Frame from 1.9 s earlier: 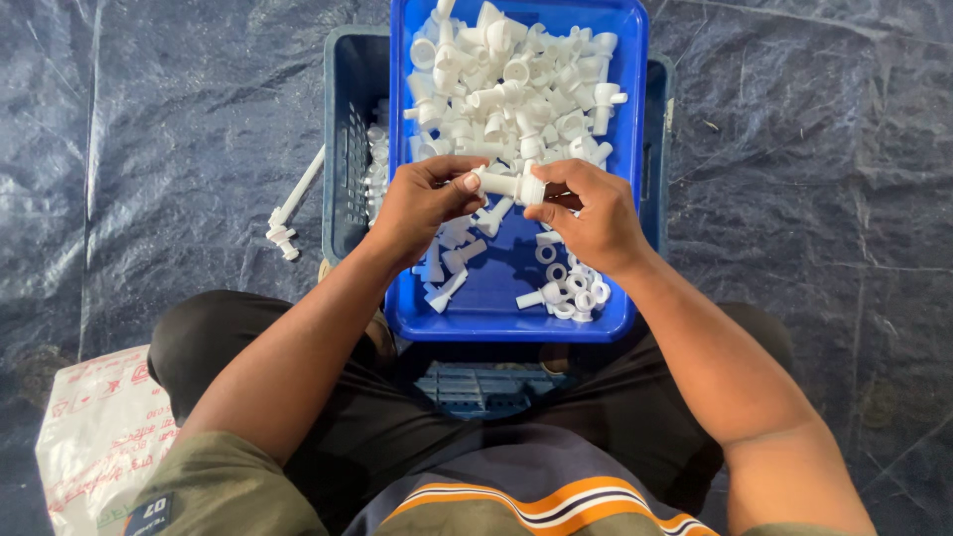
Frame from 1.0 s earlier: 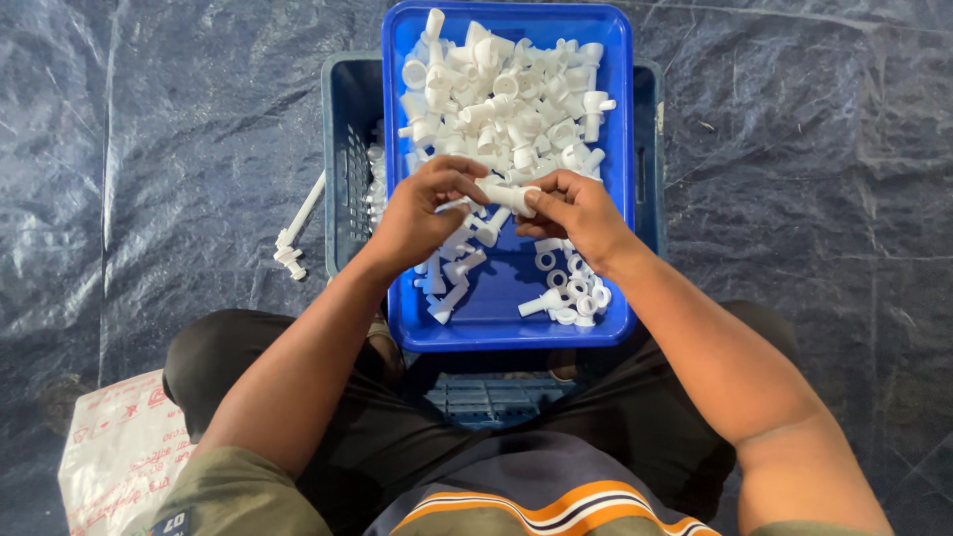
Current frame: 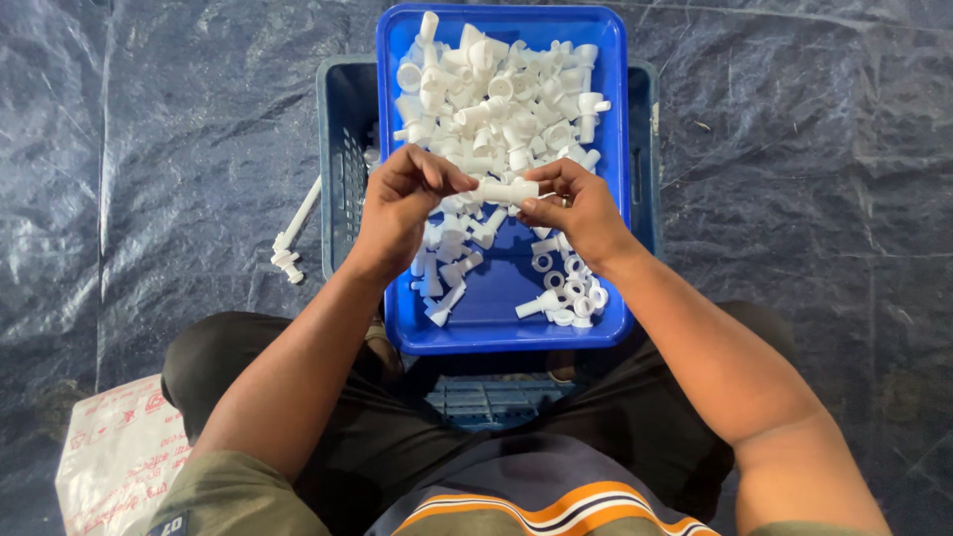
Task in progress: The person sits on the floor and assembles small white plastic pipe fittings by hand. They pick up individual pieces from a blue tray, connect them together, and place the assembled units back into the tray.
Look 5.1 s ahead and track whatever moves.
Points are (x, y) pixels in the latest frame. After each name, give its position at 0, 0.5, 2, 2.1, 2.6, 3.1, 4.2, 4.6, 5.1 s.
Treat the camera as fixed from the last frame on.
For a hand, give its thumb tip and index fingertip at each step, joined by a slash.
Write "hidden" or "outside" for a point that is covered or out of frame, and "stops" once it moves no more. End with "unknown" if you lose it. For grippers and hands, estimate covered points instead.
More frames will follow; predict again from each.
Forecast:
white plastic tap fitting: (548, 246) (548, 246) (548, 246) (548, 246) (548, 246) (548, 246) (548, 246) (548, 246) (546, 205)
left hand: (447, 193)/(449, 177) (484, 197)/(478, 174) (492, 212)/(487, 179) (494, 205)/(487, 170) (499, 213)/(490, 180) (502, 221)/(493, 183) (367, 177)/(353, 159) (468, 230)/(471, 216) (522, 268)/(527, 263)
right hand: (527, 202)/(528, 178) (527, 200)/(521, 184) (525, 200)/(520, 189) (525, 209)/(523, 187) (531, 203)/(527, 187) (530, 204)/(524, 189) (558, 235)/(546, 215) (564, 225)/(549, 215) (561, 215)/(549, 189)

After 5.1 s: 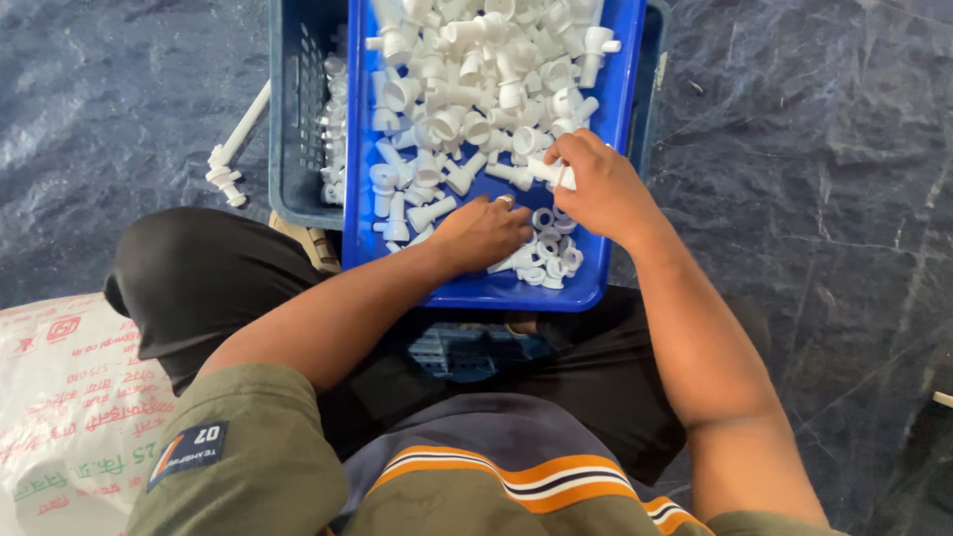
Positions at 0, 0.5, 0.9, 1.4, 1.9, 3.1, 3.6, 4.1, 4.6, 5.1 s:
white plastic tap fitting: (554, 174) (550, 166) (519, 157) (518, 154) (521, 152) (520, 161) (521, 155) (520, 154) (516, 163) (533, 159)
white plastic ring nut: hidden (489, 182) (486, 154) (484, 154) (482, 143) (488, 157) (488, 147) (491, 148) (486, 161) (489, 155)
left hand: (510, 240)/(515, 236) (487, 204)/(484, 184) (482, 155)/(491, 141) (474, 140)/(490, 154) (470, 142)/(477, 116) (498, 177)/(502, 141) (504, 171)/(502, 131) (498, 165)/(493, 135) (501, 178)/(504, 140) (500, 185)/(507, 148)
right hand: (561, 189)/(553, 160) (552, 184)/(546, 151) (537, 178)/(542, 141) (539, 168)/(536, 160) (534, 173)/(537, 146) (539, 167)/(534, 150) (539, 168)/(534, 153) (528, 175)/(529, 148) (533, 165)/(524, 152) (553, 149)/(535, 142)

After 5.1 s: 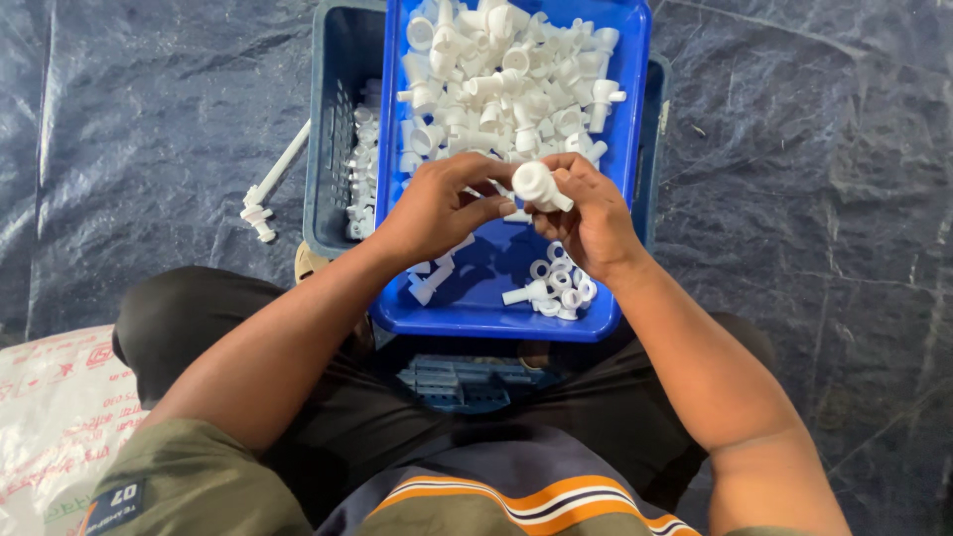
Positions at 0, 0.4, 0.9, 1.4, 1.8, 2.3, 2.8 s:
white plastic tap fitting: (539, 186) (526, 182) (520, 189) (520, 183) (524, 203) (431, 114) hidden
left hand: (507, 208)/(514, 174) (509, 195)/(499, 165) (510, 202)/(499, 163) (506, 205)/(498, 163) (505, 220)/(521, 175) (435, 138)/(412, 109) (405, 139)/(380, 117)
right hand: (557, 175)/(541, 169) (532, 204)/(545, 176) (529, 209)/(536, 181) (528, 206)/(539, 188) (557, 182)/(531, 197) (544, 195)/(539, 177) (545, 232)/(539, 197)

